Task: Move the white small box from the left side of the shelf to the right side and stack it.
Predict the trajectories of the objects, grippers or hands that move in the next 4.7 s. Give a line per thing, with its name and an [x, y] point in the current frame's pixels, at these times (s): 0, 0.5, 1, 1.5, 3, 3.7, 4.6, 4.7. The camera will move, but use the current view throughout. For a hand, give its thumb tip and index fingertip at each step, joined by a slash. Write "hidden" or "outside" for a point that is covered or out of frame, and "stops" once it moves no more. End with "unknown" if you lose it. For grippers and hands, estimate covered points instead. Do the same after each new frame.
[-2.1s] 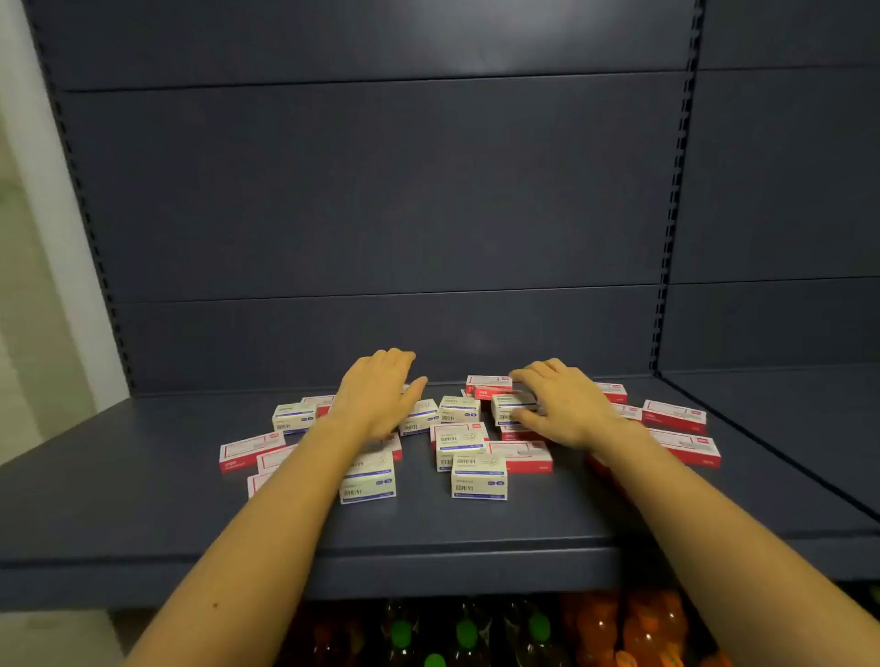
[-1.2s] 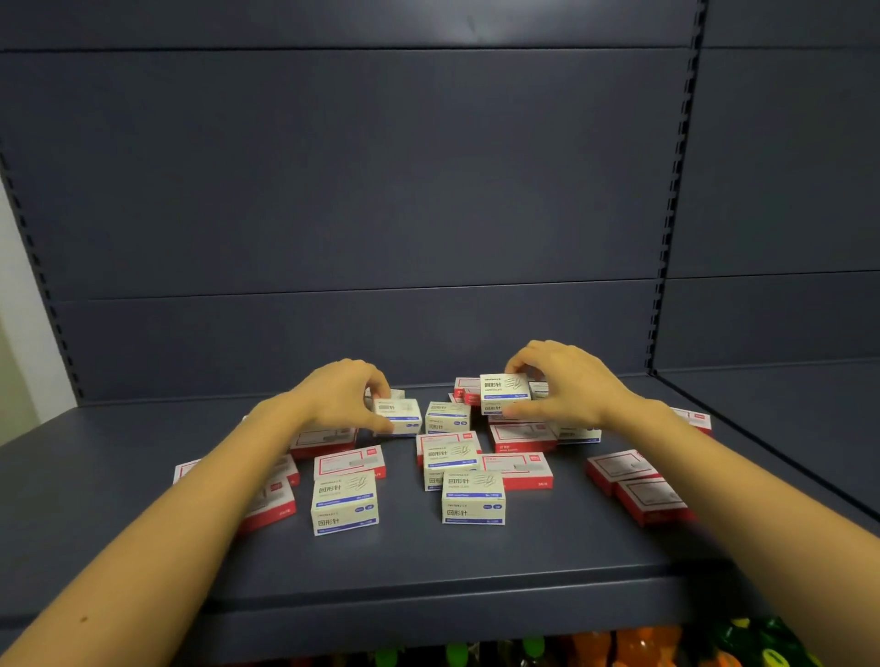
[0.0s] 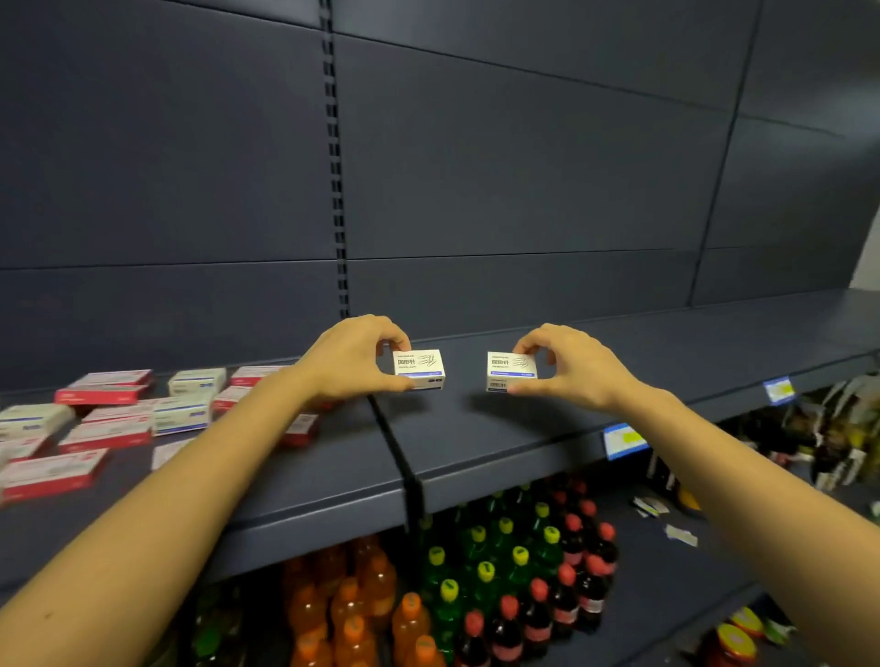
white and blue small box: [419, 369] [545, 370] [562, 378] stops
white and blue small box: [512, 371] [601, 364] [602, 360] [597, 375] stops
red and white flat box: [171, 452] [171, 452] [171, 452] [171, 452] [197, 448] [239, 400] [608, 356] [636, 352]
red and white flat box: [285, 425] [285, 425] [285, 425] [285, 425] [287, 408] [359, 391] [672, 358] [696, 355]
left hand: [418, 381]/[412, 355] [544, 377]/[534, 357] [564, 382]/[551, 367] [525, 349]/[505, 345] [161, 461]/[185, 432] [222, 412]/[234, 375] [595, 369]/[589, 342] [624, 364]/[614, 337]
right hand: [505, 385]/[511, 355] [601, 374]/[600, 350] [606, 368]/[596, 351] [581, 355]/[560, 335] [286, 421]/[305, 394] [362, 404]/[368, 376] [677, 369]/[661, 346] [700, 366]/[684, 343]

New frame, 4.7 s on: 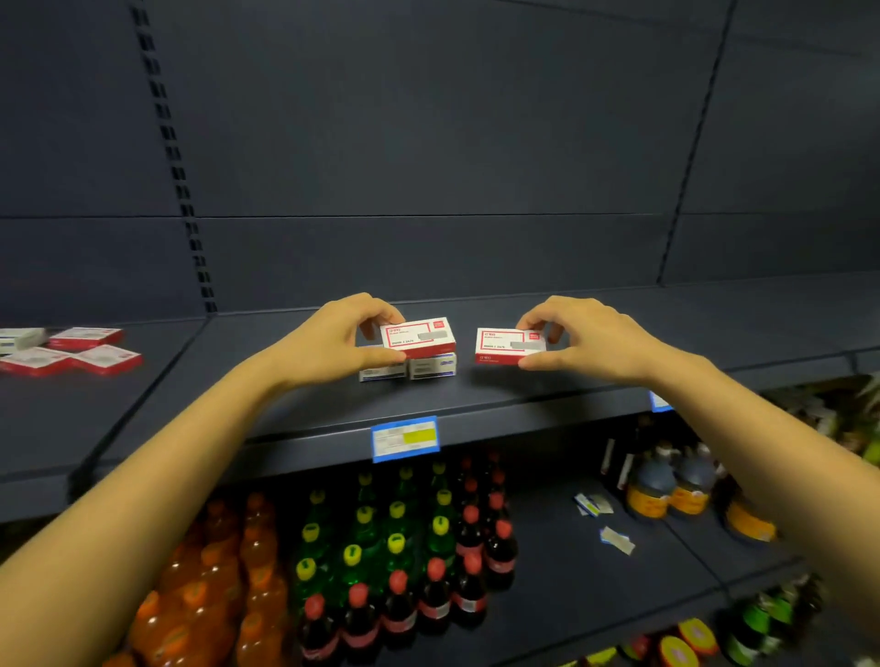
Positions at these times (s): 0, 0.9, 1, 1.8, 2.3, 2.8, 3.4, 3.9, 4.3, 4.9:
red and white flat box: [418, 337] [605, 334] [603, 345] stops
red and white flat box: [510, 345] [658, 325] [656, 327] [644, 340] stops
red and white flat box: outside outside outside outside outside outside outside outside outside [15, 369]
left hand: [405, 351]/[410, 317] [597, 340]/[587, 321] [598, 350]/[587, 332] [548, 308]/[525, 302] [417, 391]/[370, 379] outside outside outside outside outside
right hand: [516, 359]/[514, 329] [666, 335]/[653, 315] [665, 338]/[651, 320] [607, 312]/[579, 293] [488, 366]/[451, 345] [139, 478]/[101, 435] outside outside outside outside/[48, 353]

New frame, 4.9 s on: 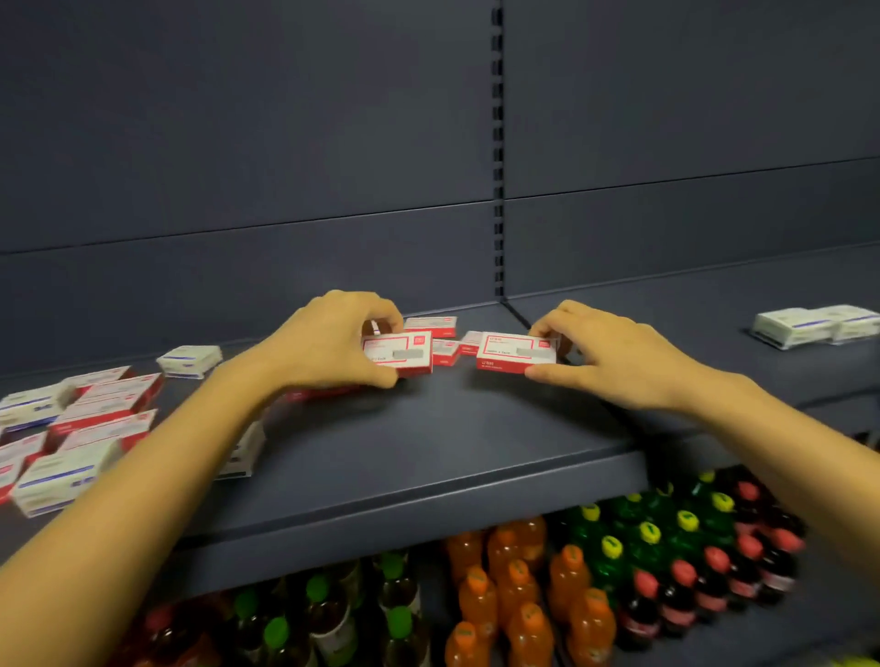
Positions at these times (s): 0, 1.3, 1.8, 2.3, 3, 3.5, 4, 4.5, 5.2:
red and white flat box: [399, 352] outside outside stops
red and white flat box: [517, 352] outside outside outside stops
red and white flat box: [444, 351] [444, 351] [444, 351] [444, 351] [444, 351] [444, 351] [444, 351] [444, 351] [465, 317]
red and white flat box: [472, 342] [472, 342] [472, 342] [472, 342] [472, 342] [472, 342] [472, 342] [496, 328] [561, 312]
left hand: [396, 374]/[409, 338] outside outside outside outside [724, 569]/[653, 558] [481, 457]/[447, 447] [423, 344]/[418, 331] [467, 325]/[472, 302]
right hand: [521, 367]/[524, 336] outside outside outside outside [720, 425]/[658, 397] [527, 363]/[523, 329] [506, 333]/[512, 313] [564, 319]/[571, 292]

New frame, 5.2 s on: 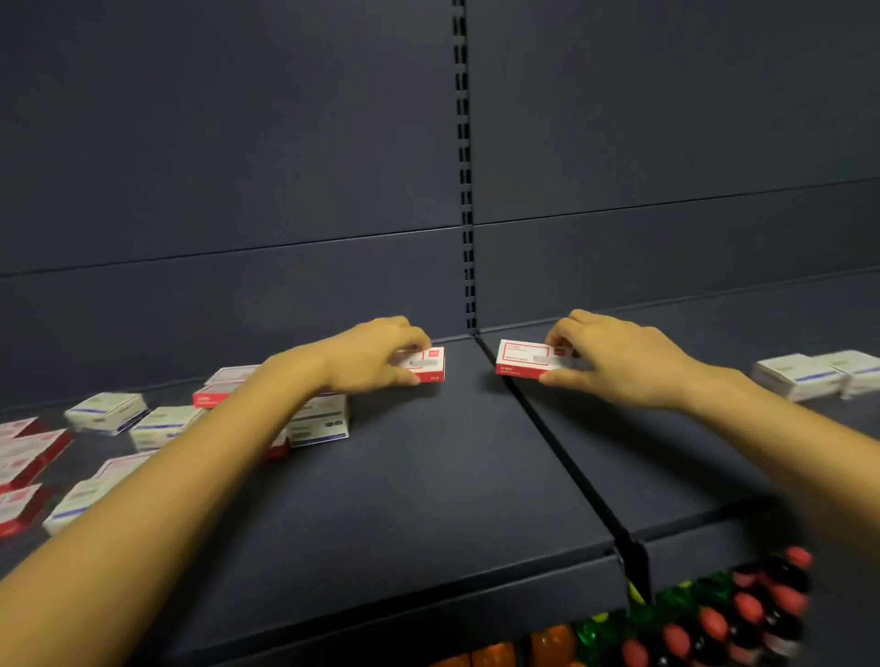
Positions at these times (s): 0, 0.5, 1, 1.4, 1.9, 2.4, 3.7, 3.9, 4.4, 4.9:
red and white flat box: [421, 364] [639, 362] outside outside outside outside hidden hidden hidden hidden
red and white flat box: [531, 359] [771, 396] outside outside outside outside hidden hidden hidden hidden
left hand: [423, 375]/[432, 345] [649, 376]/[655, 330] outside outside outside outside [858, 572]/[776, 561] outside/[617, 641] [300, 662]/[257, 628] [46, 592]/[40, 563]
right hand: [533, 369]/[543, 336] [773, 410]/[789, 368] outside outside outside outside [853, 442]/[781, 413] [706, 473]/[634, 443] [406, 461]/[376, 424] [317, 438]/[318, 404]

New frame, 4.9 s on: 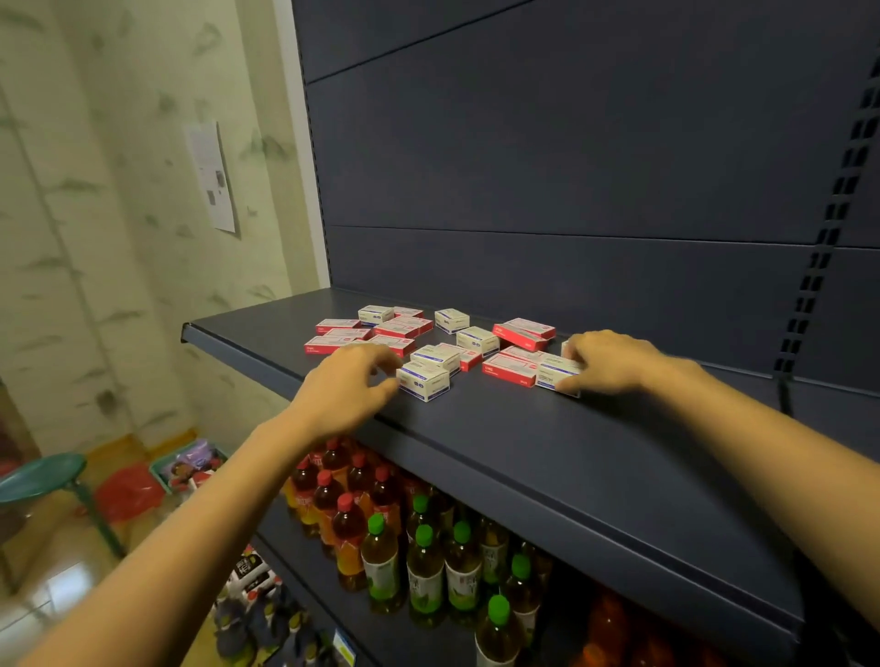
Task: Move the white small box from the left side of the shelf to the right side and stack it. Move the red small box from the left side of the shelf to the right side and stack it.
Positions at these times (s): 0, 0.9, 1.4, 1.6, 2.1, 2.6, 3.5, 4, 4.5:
white and blue small box: [422, 380] [427, 360] [666, 420] outside outside outside stops
white and blue small box: [557, 373] [575, 386] outside outside hidden outside stops
white and blue small box: [436, 359] [436, 359] [436, 359] [436, 359] [436, 359] [436, 359] [436, 359] [435, 364] [455, 355]
left hand: [402, 373]/[404, 362] [430, 381]/[435, 346] [666, 461]/[668, 401] outside outside outside [360, 351]/[359, 355] [335, 356]/[346, 330] [372, 356]/[376, 324]
right hand: [554, 385]/[567, 364] [544, 393]/[565, 359] [855, 549]/outside outside unknown

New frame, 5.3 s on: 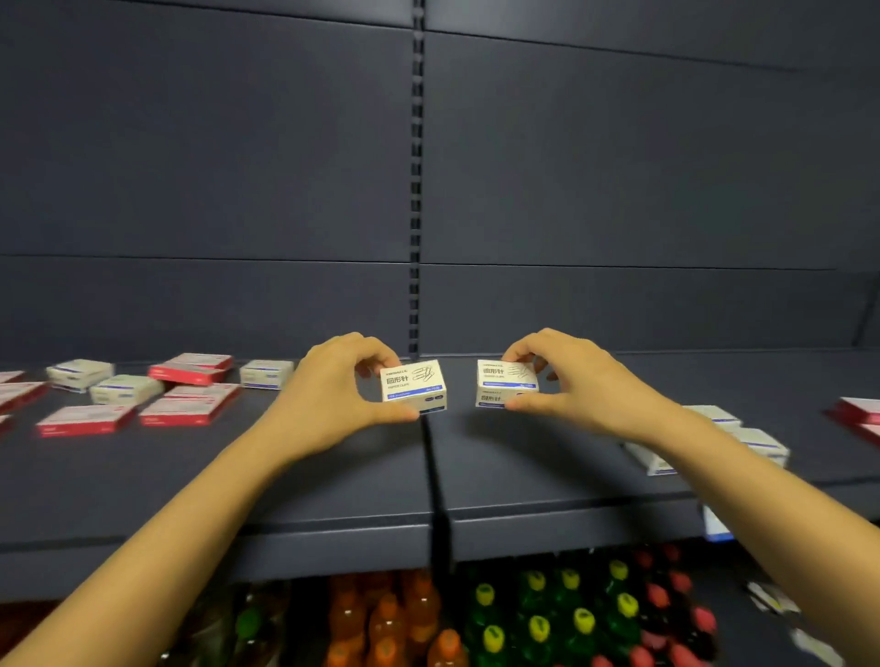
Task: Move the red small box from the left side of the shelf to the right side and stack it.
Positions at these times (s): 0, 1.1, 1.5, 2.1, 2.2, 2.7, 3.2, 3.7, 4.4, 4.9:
white and blue small box: [414, 386] [648, 405] stops
white and blue small box: [506, 384] [717, 403] hidden hidden hidden hidden hidden hidden hidden hidden
red and white flat box: [180, 410] [180, 410] [180, 410] [180, 410] [180, 410] [180, 410] [153, 417] [192, 391] [608, 378] outside
red and white flat box: [201, 393] [201, 393] [201, 393] [201, 393] [201, 393] [201, 393] [201, 394] [280, 395] [716, 386] outside
left hand: [418, 413]/[404, 371] [647, 379]/[614, 366] [447, 393]/[437, 395] [98, 406]/[107, 409] [80, 409]/[90, 412] [160, 418]/[168, 389] [141, 424]/[134, 396] [177, 401]/[174, 374] [607, 393]/[583, 360] outside/[876, 387]
right hand: [500, 401]/[500, 365] [715, 411]/[692, 379] [558, 369]/[537, 346] [252, 392]/[259, 379] [223, 394]/[238, 383] [215, 386]/[236, 388] [200, 402]/[225, 394] [276, 394]/[301, 375] [744, 398]/[729, 368] outside

